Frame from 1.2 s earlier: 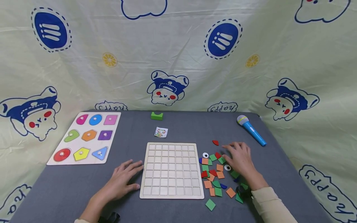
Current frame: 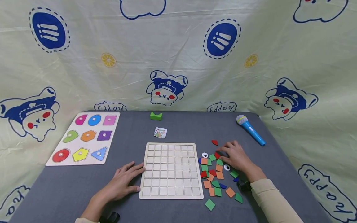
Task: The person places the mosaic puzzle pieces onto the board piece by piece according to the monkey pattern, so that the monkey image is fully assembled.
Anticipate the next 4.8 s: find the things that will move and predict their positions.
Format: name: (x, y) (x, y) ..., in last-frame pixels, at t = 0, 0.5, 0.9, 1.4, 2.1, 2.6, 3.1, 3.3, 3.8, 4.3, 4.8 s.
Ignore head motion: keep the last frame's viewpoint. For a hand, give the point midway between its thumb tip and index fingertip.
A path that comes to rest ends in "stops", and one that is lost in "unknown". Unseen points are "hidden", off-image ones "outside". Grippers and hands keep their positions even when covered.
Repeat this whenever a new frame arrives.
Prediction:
red quarter-circle tile: (217, 155) (217, 155) (216, 156) (219, 157) (217, 155) (193, 151) (168, 151) (163, 151) (158, 152) stops
right hand: (223, 153) (221, 154) (221, 154) (224, 156) (224, 154) (201, 151) (176, 150) (171, 151) (166, 151) stops

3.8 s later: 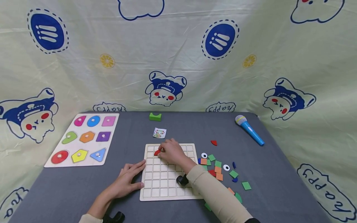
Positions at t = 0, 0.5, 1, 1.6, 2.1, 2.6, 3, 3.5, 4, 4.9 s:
right hand: (166, 152) (165, 153) (165, 154) (170, 151) (190, 151) (215, 159) (227, 162) (224, 162) stops

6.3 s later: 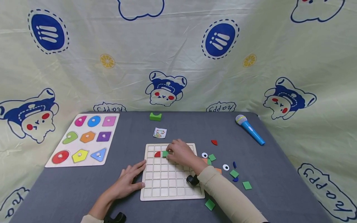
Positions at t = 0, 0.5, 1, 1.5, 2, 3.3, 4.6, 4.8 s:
green square tile: (212, 157) (212, 157) (212, 157) (212, 157) hidden (213, 158) (184, 153) (177, 154)
right hand: (174, 152) (172, 153) (172, 153) (183, 150) (209, 153) (220, 158) (192, 153) (185, 153)

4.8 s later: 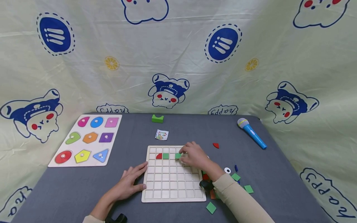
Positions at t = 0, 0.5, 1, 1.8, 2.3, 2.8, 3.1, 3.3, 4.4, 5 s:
green square tile: (236, 177) (236, 177) (236, 177) (236, 177) (236, 177) (236, 177) (236, 177) (236, 177) (235, 176) (208, 167)
right hand: (187, 155) (181, 155) (180, 155) (184, 154) (211, 157) (232, 170) (238, 175) (240, 176) (241, 177) (215, 167)

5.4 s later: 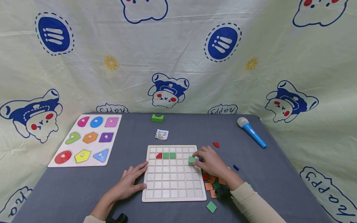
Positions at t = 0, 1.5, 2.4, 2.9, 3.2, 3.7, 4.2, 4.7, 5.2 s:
green square tile: (192, 160) (179, 155) stops
red quarter-circle tile: (216, 144) (216, 144) (216, 144) (216, 143) (215, 141) (211, 140) (210, 142) (200, 149) (187, 155)
right hand: (199, 159) (187, 154) (214, 150) (222, 148) (222, 144) (217, 140) (216, 142) (205, 150) (193, 156)

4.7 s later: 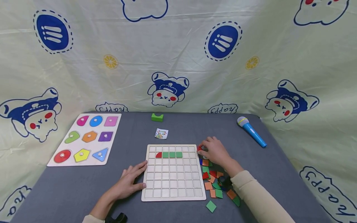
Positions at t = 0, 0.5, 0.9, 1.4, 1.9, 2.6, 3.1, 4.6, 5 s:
red quarter-circle tile: (200, 148) (187, 154) stops
right hand: (205, 150) (193, 155) (191, 155) (191, 154) (190, 154) (200, 152) (226, 161) (243, 166) (236, 164)

